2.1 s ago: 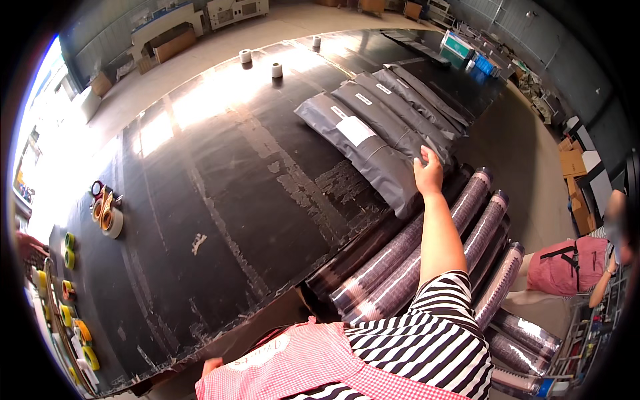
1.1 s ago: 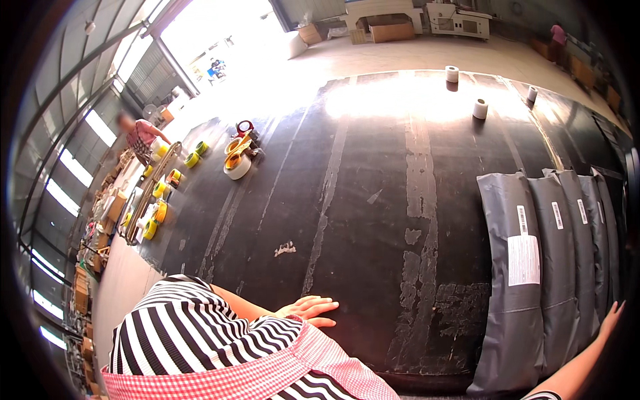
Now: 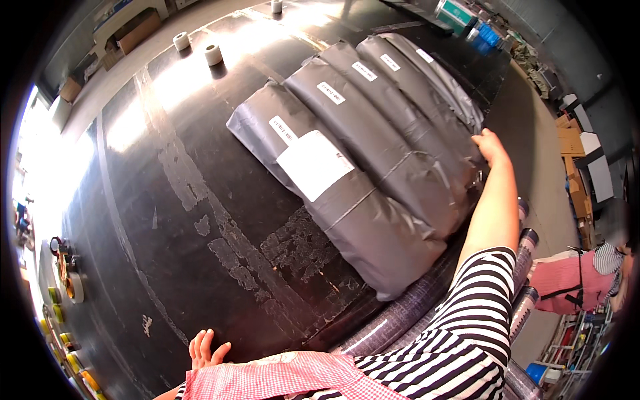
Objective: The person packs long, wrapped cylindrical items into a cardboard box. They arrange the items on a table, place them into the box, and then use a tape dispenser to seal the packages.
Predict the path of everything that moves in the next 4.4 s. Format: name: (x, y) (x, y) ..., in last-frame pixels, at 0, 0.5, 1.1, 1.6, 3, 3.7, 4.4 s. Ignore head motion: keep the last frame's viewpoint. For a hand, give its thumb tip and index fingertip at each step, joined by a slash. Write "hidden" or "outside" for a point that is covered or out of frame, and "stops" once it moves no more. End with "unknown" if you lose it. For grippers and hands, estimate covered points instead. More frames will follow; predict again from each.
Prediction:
gray wrapped roll with large shipping label: (335, 190) (261, 187) (152, 289) (141, 344) hidden hidden hidden
gray wrapped roll with small barcode: (375, 145) (316, 155) (208, 170) (208, 170) hidden hidden hidden
gray wrapped roll with small barcode: (400, 115) (365, 130) (274, 168) (274, 168) hidden hidden hidden
gray wrapped roll with small barcode: (418, 92) (411, 126) (342, 175) (342, 175) hidden hidden hidden
gray wrapped roll with small barcode: (442, 80) (448, 120) (369, 254) (330, 302) hidden hidden hidden
left hand: (233, 362)/(225, 346) (245, 213)/(232, 194) (163, 325)/(145, 286) (162, 376)/(136, 346) unknown
right hand: (476, 138)/(479, 137) (440, 181)/(442, 182) (299, 329)/(302, 332) (353, 303)/(382, 277) (169, 357)/(178, 338) unknown

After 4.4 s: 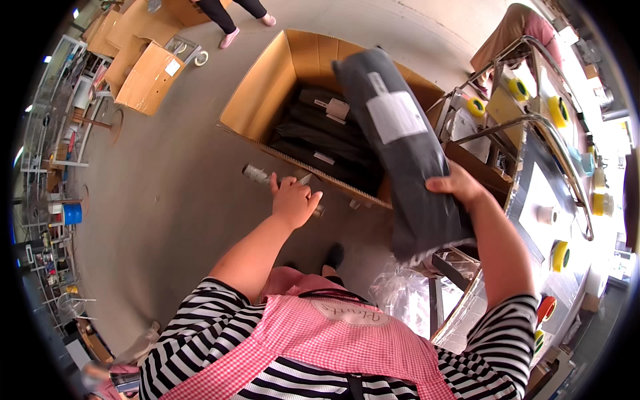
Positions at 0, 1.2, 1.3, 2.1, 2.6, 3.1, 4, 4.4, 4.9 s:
gray wrapped roll with large shipping label: (405, 150) (307, 193) (308, 193) (304, 202) (308, 183) stops
large open cardboard box on a trolley: (325, 120) (325, 120) (325, 120) (325, 120) (325, 120) (315, 152) (321, 152) (319, 168) (306, 186)
left hand: (319, 196)/(306, 201) (290, 245)/(289, 243) (290, 244)/(290, 243) (290, 246)/(290, 244) (290, 242)/(288, 242) (290, 235)/(287, 234) (299, 245)/(293, 228) (291, 257)/(286, 241) (277, 249)/(274, 234)
right hand: (426, 186)/(418, 166) (330, 207)/(333, 181) (328, 208)/(331, 183) (324, 214)/(324, 184) (314, 214)/(321, 194) unknown

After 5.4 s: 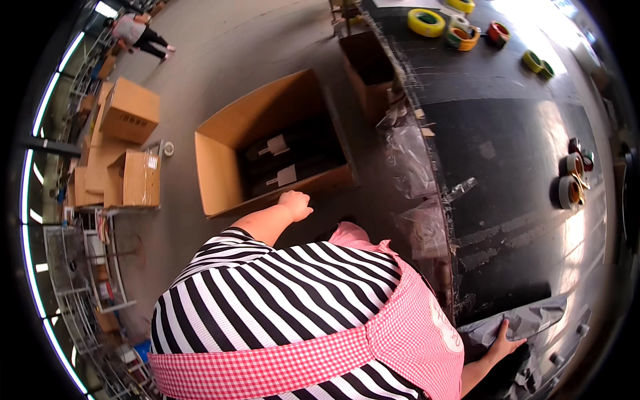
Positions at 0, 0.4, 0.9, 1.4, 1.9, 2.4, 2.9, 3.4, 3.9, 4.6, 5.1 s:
gray wrapped roll with small barcode: (530, 363) (530, 363) (530, 363) (530, 363) (530, 363) (530, 363) (530, 363) (530, 363) (528, 362) (536, 312) (537, 282)
gray wrapped roll with small barcode: (507, 396) (507, 396) (507, 396) (507, 396) (507, 396) (507, 396) (507, 396) (507, 396) (509, 391) (519, 351) (527, 324)
gray wrapped roll with small barcode: outside outside outside outside outside outside outside outside outside (506, 380) (520, 350)
gray wrapped roll with small barcode: (515, 323) (536, 323) (537, 313) (532, 314) (509, 327) (508, 321) (521, 319) (551, 307) (548, 354) (558, 296) (553, 268)
large open cardboard box on a trolley: (275, 143) (267, 157) (265, 156) (266, 156) (274, 148) (339, 160) hidden hidden hidden hidden hidden
left hand: (311, 211)/(303, 209) (328, 236)/(324, 235) (329, 242)/(328, 239) (331, 241)/(329, 241) (328, 231)/(334, 225) (430, 260)/(443, 259) (487, 317)/(519, 280) (541, 294)/(563, 277) (537, 342)/(557, 337) (522, 274)/(546, 256) (494, 243)/(522, 212)
right hand: (508, 323)/(525, 338) (515, 330)/(529, 341) (513, 328)/(533, 337) (513, 327)/(532, 336) (501, 325)/(525, 332) (493, 314)/(516, 331) outside (491, 395)/outside (490, 395)/outside (502, 355)/(509, 363) (501, 327)/(518, 333)

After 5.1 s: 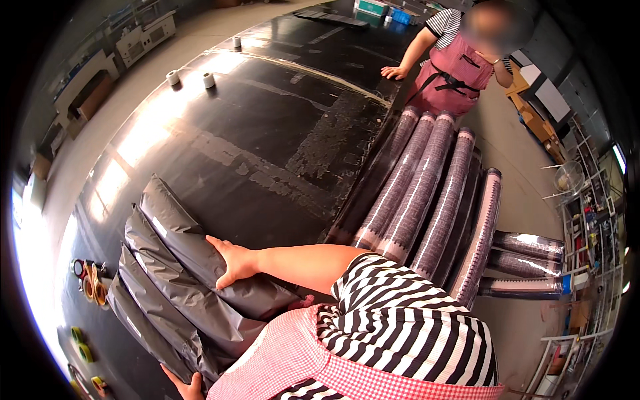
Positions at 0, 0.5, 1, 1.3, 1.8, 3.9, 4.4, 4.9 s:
gray wrapped roll with small barcode: (165, 310) (163, 333) (177, 343) stops
gray wrapped roll with small barcode: (188, 283) (186, 305) stops
gray wrapped roll with small barcode: (208, 250) (193, 276) (195, 285) (189, 287) stops
gray wrapped roll with small barcode: (145, 330) (154, 358) (153, 365) stops
right hand: (221, 288)/(210, 235) (206, 292)/(203, 239) (244, 293)/(255, 262) unknown

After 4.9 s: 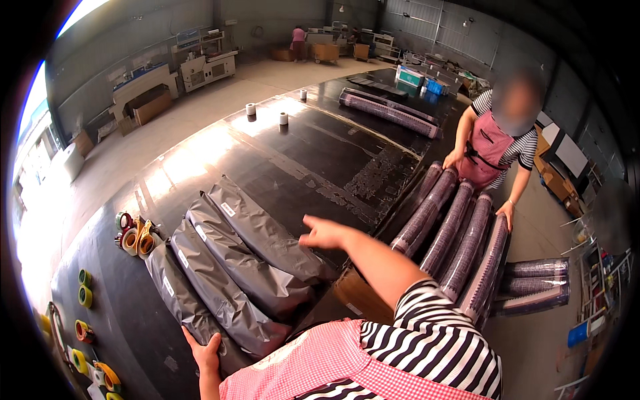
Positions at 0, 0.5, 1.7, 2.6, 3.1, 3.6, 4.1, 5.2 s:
gray wrapped roll with small barcode: (225, 290) (219, 290) (223, 293) (221, 291) (214, 303) (213, 302) (217, 304) (205, 300)
gray wrapped roll with small barcode: (247, 257) (237, 260) (225, 256) (223, 251) (232, 268) (233, 269) (228, 274) (218, 267)
gray wrapped roll with small barcode: (268, 230) (253, 235) (252, 230) (252, 230) (252, 230) (261, 233) (245, 246) (226, 242)
gray wrapped roll with small barcode: (188, 305) (185, 311) (179, 321) (190, 328) (190, 328) (192, 329) (195, 334) (189, 323)
left hand: (216, 337)/(182, 326) (221, 336)/(182, 328) (223, 333)/(185, 322) (227, 336)/(196, 334) (217, 348)/(187, 345) (218, 347)/(186, 346) (218, 339)/(184, 348) outside
right hand: (304, 237)/(309, 211) (286, 273)/(294, 237) (251, 301)/(242, 266) (255, 277)/(255, 261) (239, 292)/(243, 263) (263, 237)/(263, 219) (255, 240)/(254, 230) (266, 217)/(276, 210)

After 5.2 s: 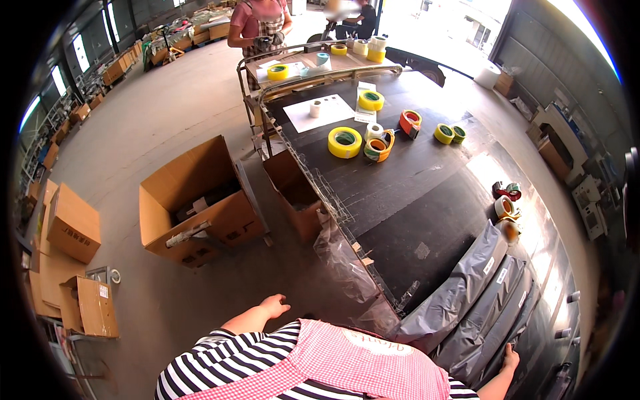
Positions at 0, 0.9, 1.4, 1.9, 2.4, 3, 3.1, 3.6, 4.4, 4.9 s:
left hand: (289, 309)/(283, 299) (310, 299)/(308, 285) (402, 161)/(395, 143) (460, 305)/(451, 268) stops

